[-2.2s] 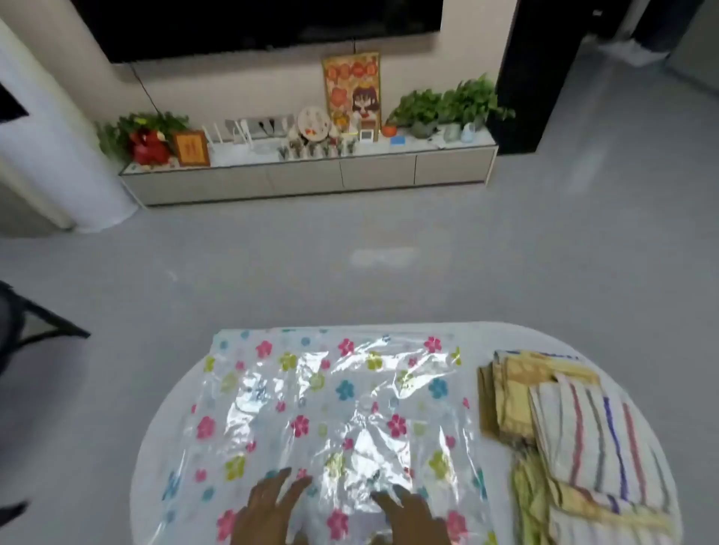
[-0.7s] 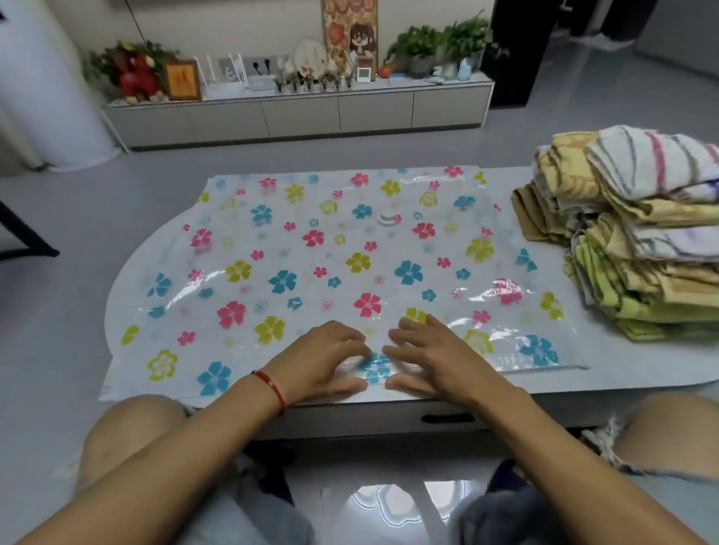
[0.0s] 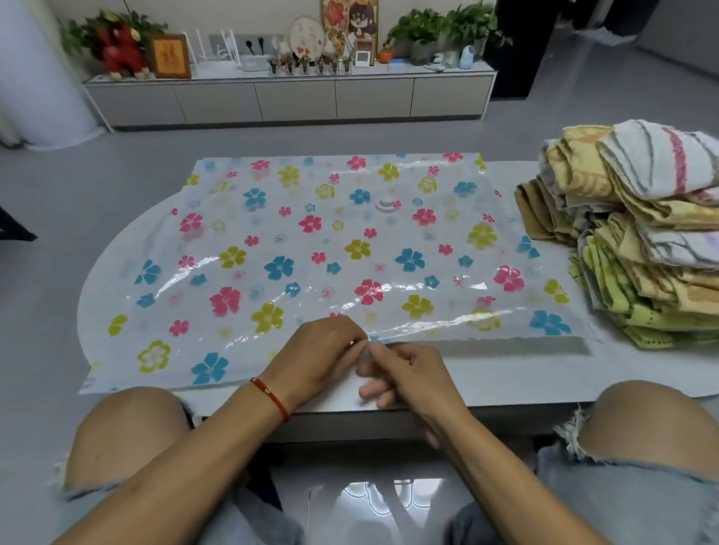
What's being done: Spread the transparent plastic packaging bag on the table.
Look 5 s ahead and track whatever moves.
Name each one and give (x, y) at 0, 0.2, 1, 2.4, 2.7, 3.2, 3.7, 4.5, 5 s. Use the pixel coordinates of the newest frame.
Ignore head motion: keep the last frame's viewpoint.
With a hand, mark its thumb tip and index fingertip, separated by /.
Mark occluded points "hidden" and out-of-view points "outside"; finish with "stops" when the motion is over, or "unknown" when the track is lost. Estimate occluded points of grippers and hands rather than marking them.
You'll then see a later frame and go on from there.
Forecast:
transparent flower-print plastic bag: (335, 256) (334, 256) (336, 243) (328, 245) (326, 239) (319, 239) (334, 244) (347, 248) (349, 250)
left hand: (364, 340)/(364, 345) (361, 335)/(361, 340) (361, 298)/(359, 307) (372, 324)/(382, 254) (375, 305)/(381, 219) (364, 301)/(356, 214) (352, 291)/(369, 282) (299, 307)/(332, 290) (304, 280)/(320, 250)
right hand: (371, 344)/(366, 363) (368, 341)/(360, 360) (385, 350)/(374, 368) (456, 316)/(449, 269) (466, 329)/(470, 282) (513, 334)/(532, 287) (363, 308)/(348, 299) (315, 318)/(302, 311) (298, 338)/(296, 320)

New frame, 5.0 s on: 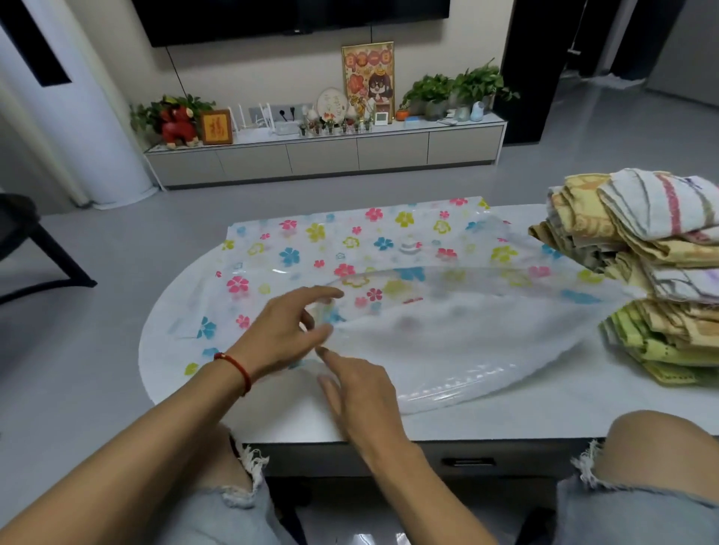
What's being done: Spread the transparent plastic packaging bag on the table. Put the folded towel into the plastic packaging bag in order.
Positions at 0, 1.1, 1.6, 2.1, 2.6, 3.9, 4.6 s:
transparent flower-print plastic bag: (371, 292) (385, 297) (381, 294) (316, 315) (323, 307) (329, 309) (322, 289)
white towel with red and blue stripes: (668, 202) (668, 202) (668, 202) (668, 202) (668, 202) (652, 213) (407, 253)
left hand: (331, 320)/(344, 294) (247, 301)/(275, 297) (347, 313)/(374, 294) (349, 311)/(384, 265) (384, 296)/(388, 218) (391, 293)/(388, 219) (381, 256)/(383, 166)
right hand: (325, 373)/(323, 356) (296, 392)/(290, 399) (405, 351)/(425, 320) (379, 350)/(383, 310) (497, 313)/(491, 299) (663, 207)/(637, 177) (416, 261)/(419, 250)

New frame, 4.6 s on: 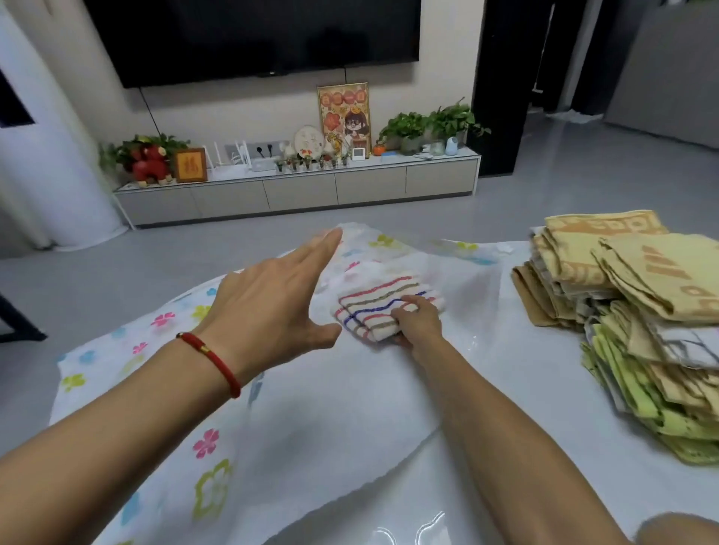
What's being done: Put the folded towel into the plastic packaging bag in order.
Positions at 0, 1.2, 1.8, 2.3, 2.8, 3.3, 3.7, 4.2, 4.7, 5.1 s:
transparent flower-print plastic bag: (270, 376) (272, 376) (295, 375) (251, 402) (249, 394) (252, 394) (251, 406) (301, 389) (295, 403) (246, 415)
white towel with red and blue stripes: (382, 307) (364, 292) stops
yellow towel with orange lettering: (668, 273) (668, 273) (675, 274) (580, 360) (309, 329) (289, 320) (282, 343) stops
white towel with pastel stripes: (688, 340) (688, 340) (688, 340) (688, 340) (688, 340) (688, 340) (688, 340) (709, 314) outside (619, 418)
left hand: (345, 325)/(342, 221) (356, 327)/(356, 238) (353, 346)/(353, 303) (321, 362)/(326, 280) (280, 375)/(298, 237) (273, 378)/(299, 244) (311, 380)/(332, 252) (358, 377)/(378, 269) (324, 460)/(340, 406) (275, 461)/(319, 408)
right hand: (394, 312)/(397, 299) (575, 299)/(563, 306) outside/(717, 249) (597, 316)/(556, 300) (314, 354)/(309, 332) (289, 342)/(292, 323) (407, 381)/(393, 373) outside outside (624, 381)/(594, 342)

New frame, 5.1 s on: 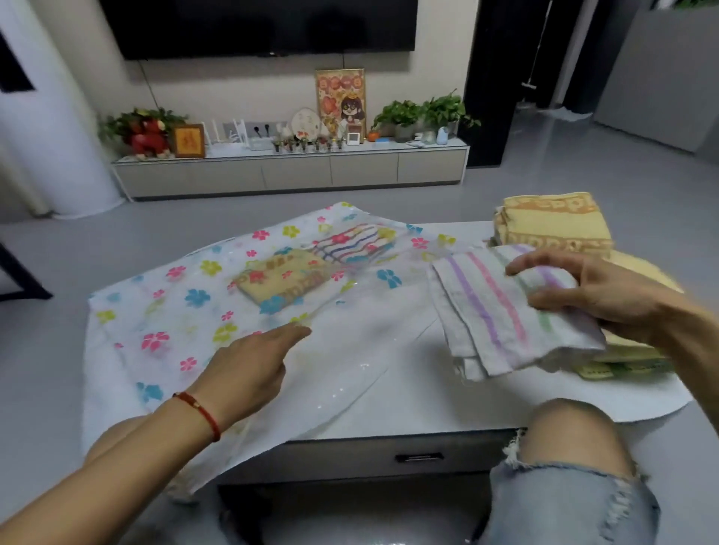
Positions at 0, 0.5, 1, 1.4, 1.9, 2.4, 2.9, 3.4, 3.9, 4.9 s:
transparent flower-print plastic bag: (258, 320) (272, 300) (279, 289) (273, 291) (279, 306) (282, 326) (293, 322) (269, 317) (288, 275) (289, 293)
white towel with pastel stripes: (511, 311) (279, 310) (225, 316) (216, 310) (192, 316) stops
yellow towel with orange lettering: (640, 281) (640, 281) (640, 281) (640, 281) (640, 281) (640, 281) (622, 282) (516, 295) (337, 226) (355, 247)
left hand: (279, 353)/(312, 320) (250, 350)/(249, 229) (225, 356)/(209, 233) (220, 354)/(199, 233) (250, 341)/(242, 249) (353, 300)/(360, 252) (367, 280)/(362, 218) (348, 267)/(348, 191) (332, 250)/(335, 166) (361, 290)/(363, 230)
right hand: (527, 300)/(510, 273) (298, 304)/(280, 288) (222, 333)/(220, 314) (213, 345)/(208, 322) (278, 350)/(267, 341) (545, 282)/(535, 276) (643, 288)/(648, 267) (519, 272)/(496, 254) (348, 240)/(348, 223) (547, 279)/(533, 268)

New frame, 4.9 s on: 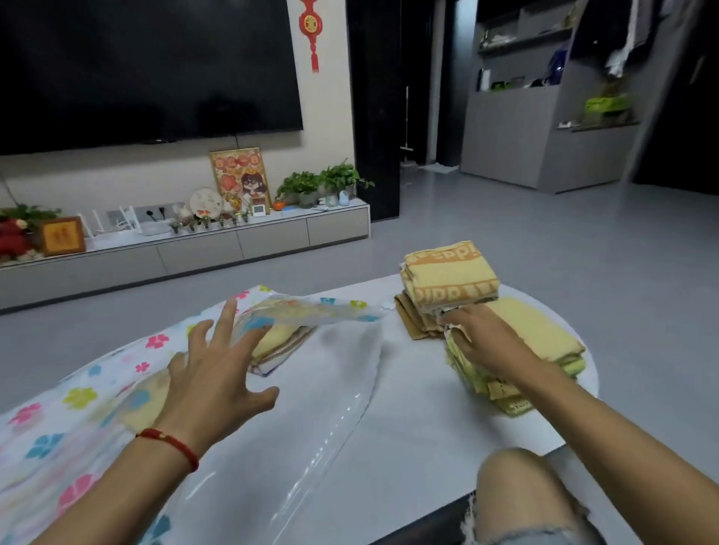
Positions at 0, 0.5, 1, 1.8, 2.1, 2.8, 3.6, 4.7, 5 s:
transparent flower-print plastic bag: (191, 421) (199, 435) (180, 462) (145, 431) (147, 436) (220, 437) (186, 468) (158, 446) (159, 447)
yellow towel with orange lettering: (528, 334) (504, 331) (490, 346) (182, 357) (188, 371) (184, 377) (178, 387) stops
green and yellow checked towel: (500, 384) (500, 384) (500, 384) (500, 384) (500, 384) (494, 351) (481, 366) (83, 463) (86, 454)
left hand: (280, 392)/(271, 323) (265, 407)/(256, 335) (240, 436)/(234, 367) (164, 366)/(167, 263) (169, 370)/(171, 271) (280, 382)/(277, 303) (252, 417)/(251, 340) (80, 516)/(79, 356) (84, 521)/(81, 364)
right hand: (458, 330)/(444, 321) (521, 332)/(528, 320) (502, 328)/(479, 316) (187, 381)/(182, 364) (186, 389)/(190, 369) (521, 329)/(522, 315) (478, 350)/(462, 334) (77, 484)/(91, 442) (93, 472)/(109, 427)

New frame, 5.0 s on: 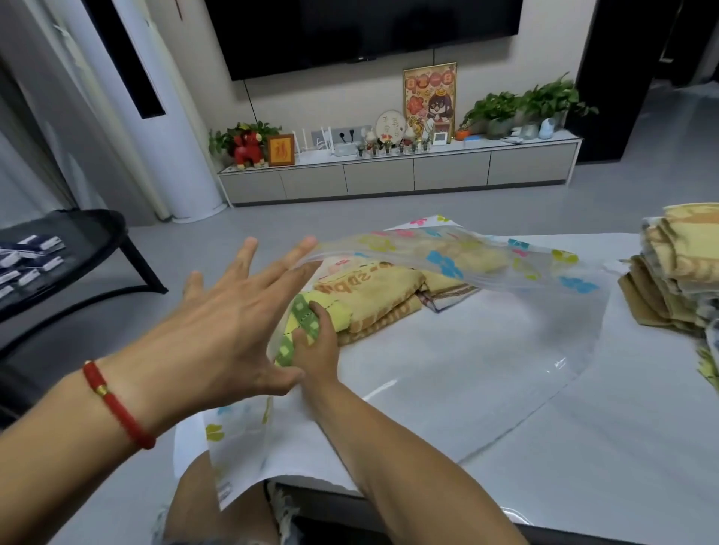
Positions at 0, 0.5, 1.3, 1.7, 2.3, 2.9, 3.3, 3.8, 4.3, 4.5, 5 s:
transparent flower-print plastic bag: (371, 343) (374, 364) (419, 353) (396, 359) (373, 361) (391, 358) (402, 363) (413, 365) (376, 363) (383, 355) (389, 353)
green and yellow checked towel: (306, 324) (302, 340) stops
gray towel: outside outside outside outside (535, 325) (526, 313) (556, 321) stops
green and yellow checked towel: outside outside outside outside outside outside outside outside (632, 443) (514, 310) (513, 298)
left hand: (311, 378)/(321, 247) (369, 372)/(377, 270) (488, 351)/(500, 291) (485, 317)/(486, 232) (483, 311)/(481, 225) (490, 324)/(497, 249) (498, 335)/(499, 258) (503, 329)/(500, 257) (486, 316)/(489, 231) (479, 305)/(482, 217) (484, 303)/(486, 228)
right hand: (301, 338)/(312, 307) (395, 397)/(377, 387) outside outside (526, 332)/(532, 313) (508, 315)/(521, 292) outside outside (609, 387)/(566, 353) (508, 306)/(503, 281) (529, 320)/(522, 300)

